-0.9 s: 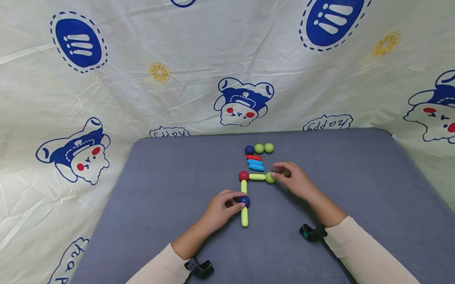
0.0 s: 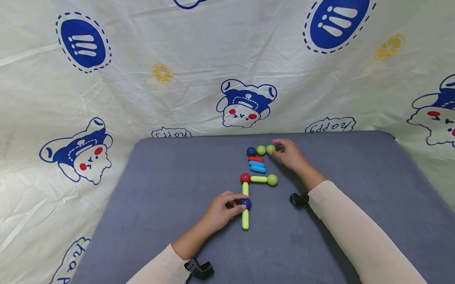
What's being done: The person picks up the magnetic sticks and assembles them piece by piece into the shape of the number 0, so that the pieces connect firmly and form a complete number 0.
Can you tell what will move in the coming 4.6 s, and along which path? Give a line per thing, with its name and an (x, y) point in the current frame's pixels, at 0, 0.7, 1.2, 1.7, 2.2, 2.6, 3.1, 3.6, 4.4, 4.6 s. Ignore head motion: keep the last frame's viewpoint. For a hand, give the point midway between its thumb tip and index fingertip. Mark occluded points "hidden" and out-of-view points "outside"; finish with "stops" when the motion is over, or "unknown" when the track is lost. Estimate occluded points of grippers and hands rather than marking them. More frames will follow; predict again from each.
green magnetic ball: (271, 150) (280, 159) (290, 176) (284, 198) (266, 221) (252, 239) (246, 238) stops
right hand: (278, 147) (287, 157) (296, 175) (289, 196) (272, 219) (259, 237) (253, 236) (252, 233) (252, 233) (252, 229)

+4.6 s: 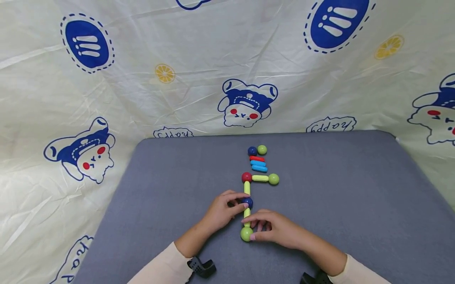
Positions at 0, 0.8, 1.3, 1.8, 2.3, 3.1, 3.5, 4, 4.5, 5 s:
magnetic stick and ball assembly: (247, 203) (247, 203) (247, 203) (247, 203) (247, 203) (247, 200) (244, 196) stops
green magnetic ball: (247, 234) (247, 234) (247, 234) (247, 234) (247, 234) (246, 231) (245, 226) stops
light blue magnetic stick: (259, 168) (259, 168) (259, 168) (259, 168) (260, 169) (264, 192) (261, 209) (261, 220) (260, 221) (260, 223)
left hand: (256, 200) (257, 200) (256, 200) (256, 199) (257, 200) (255, 197) (253, 194) stops
right hand: (254, 227) (270, 173) (269, 167) (269, 168) (269, 168) (275, 192) (271, 207) (271, 218) (269, 219) (269, 221)

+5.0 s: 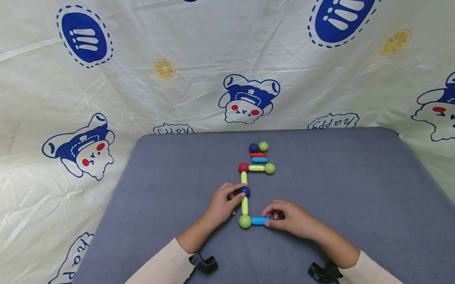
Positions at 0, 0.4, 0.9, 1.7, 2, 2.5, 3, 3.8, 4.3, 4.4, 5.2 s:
green magnetic ball: (263, 147) (263, 147) (263, 147) (263, 147) (263, 147) (263, 147) (263, 147) (274, 151) (285, 172) (287, 177) (281, 213)
left hand: (253, 188) (251, 190) (255, 207) (256, 219) stops
right hand: (270, 219) (270, 219) (270, 219) (273, 208) (280, 179) (279, 152) (272, 144) (280, 150) (292, 170) (293, 175) (286, 211)

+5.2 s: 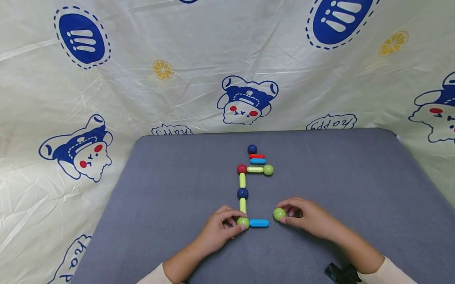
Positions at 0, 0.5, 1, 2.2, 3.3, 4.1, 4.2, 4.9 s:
green magnetic ball: (279, 215) (275, 223) stops
right hand: (284, 212) (280, 220) (281, 221) (281, 213) (270, 159) (266, 161) stops

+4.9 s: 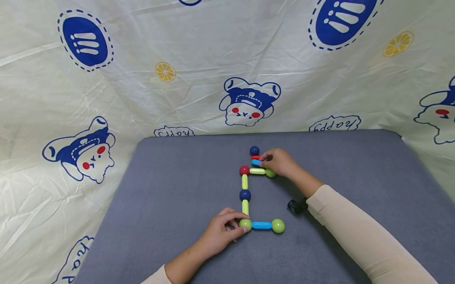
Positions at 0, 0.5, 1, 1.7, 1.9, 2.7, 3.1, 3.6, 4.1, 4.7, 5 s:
light blue magnetic stick: (259, 163) (267, 167) (280, 191) (280, 201) (278, 205) (276, 208) stops
left hand: (256, 222) (256, 222) (257, 222) (257, 222) (257, 222) (257, 222) (258, 222) (256, 220) (245, 189) (254, 155) (260, 151)
right hand: (268, 163) (275, 164) (286, 187) (285, 198) (284, 200) (282, 203) (283, 203) (282, 202) (283, 204) (282, 209) (282, 210)

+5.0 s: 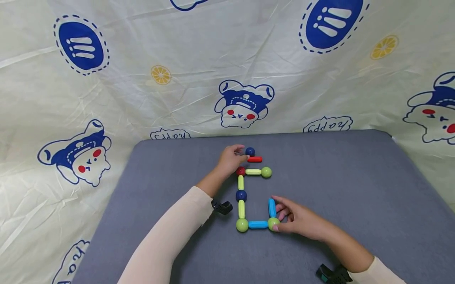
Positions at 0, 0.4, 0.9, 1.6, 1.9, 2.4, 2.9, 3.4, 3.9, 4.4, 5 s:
dark blue magnetic ball: (250, 151) (250, 152) (249, 152) (257, 160) (262, 173) (268, 189) (269, 193) stops
left hand: (255, 152) (259, 150) (259, 150) (266, 159) (271, 171) (276, 187) (277, 191) (279, 192) (279, 191) (267, 182) (252, 192)

